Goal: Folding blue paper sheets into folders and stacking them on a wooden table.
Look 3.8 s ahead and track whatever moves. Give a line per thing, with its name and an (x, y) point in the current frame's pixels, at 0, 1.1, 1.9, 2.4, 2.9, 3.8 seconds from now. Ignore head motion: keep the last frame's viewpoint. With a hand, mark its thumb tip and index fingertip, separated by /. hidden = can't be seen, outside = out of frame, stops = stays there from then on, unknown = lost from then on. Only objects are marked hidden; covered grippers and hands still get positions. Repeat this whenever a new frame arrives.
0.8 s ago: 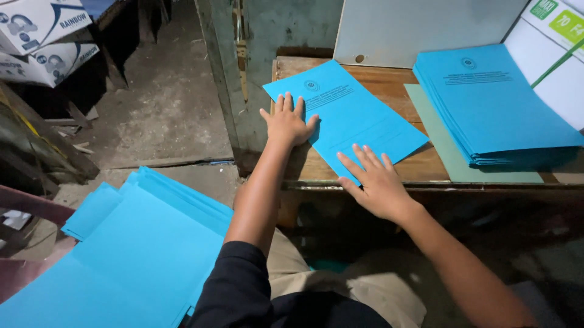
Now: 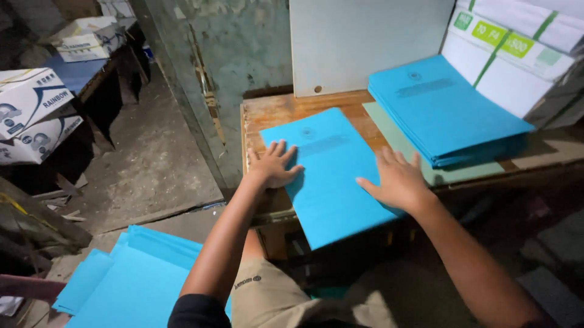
blue printed paper folder: (330, 175) (354, 192) (351, 190) (352, 192) (349, 190) (423, 136)
left hand: (302, 166)/(296, 148) (314, 147)/(289, 131) (320, 162)/(296, 144) (343, 276)/(329, 212) (319, 235)/(297, 203) (388, 166)/(367, 137)
right hand: (358, 180)/(378, 152) (343, 146)/(357, 129) (342, 147)/(359, 129) (342, 146)/(360, 130) (352, 146)/(361, 133) (470, 132)/(483, 110)

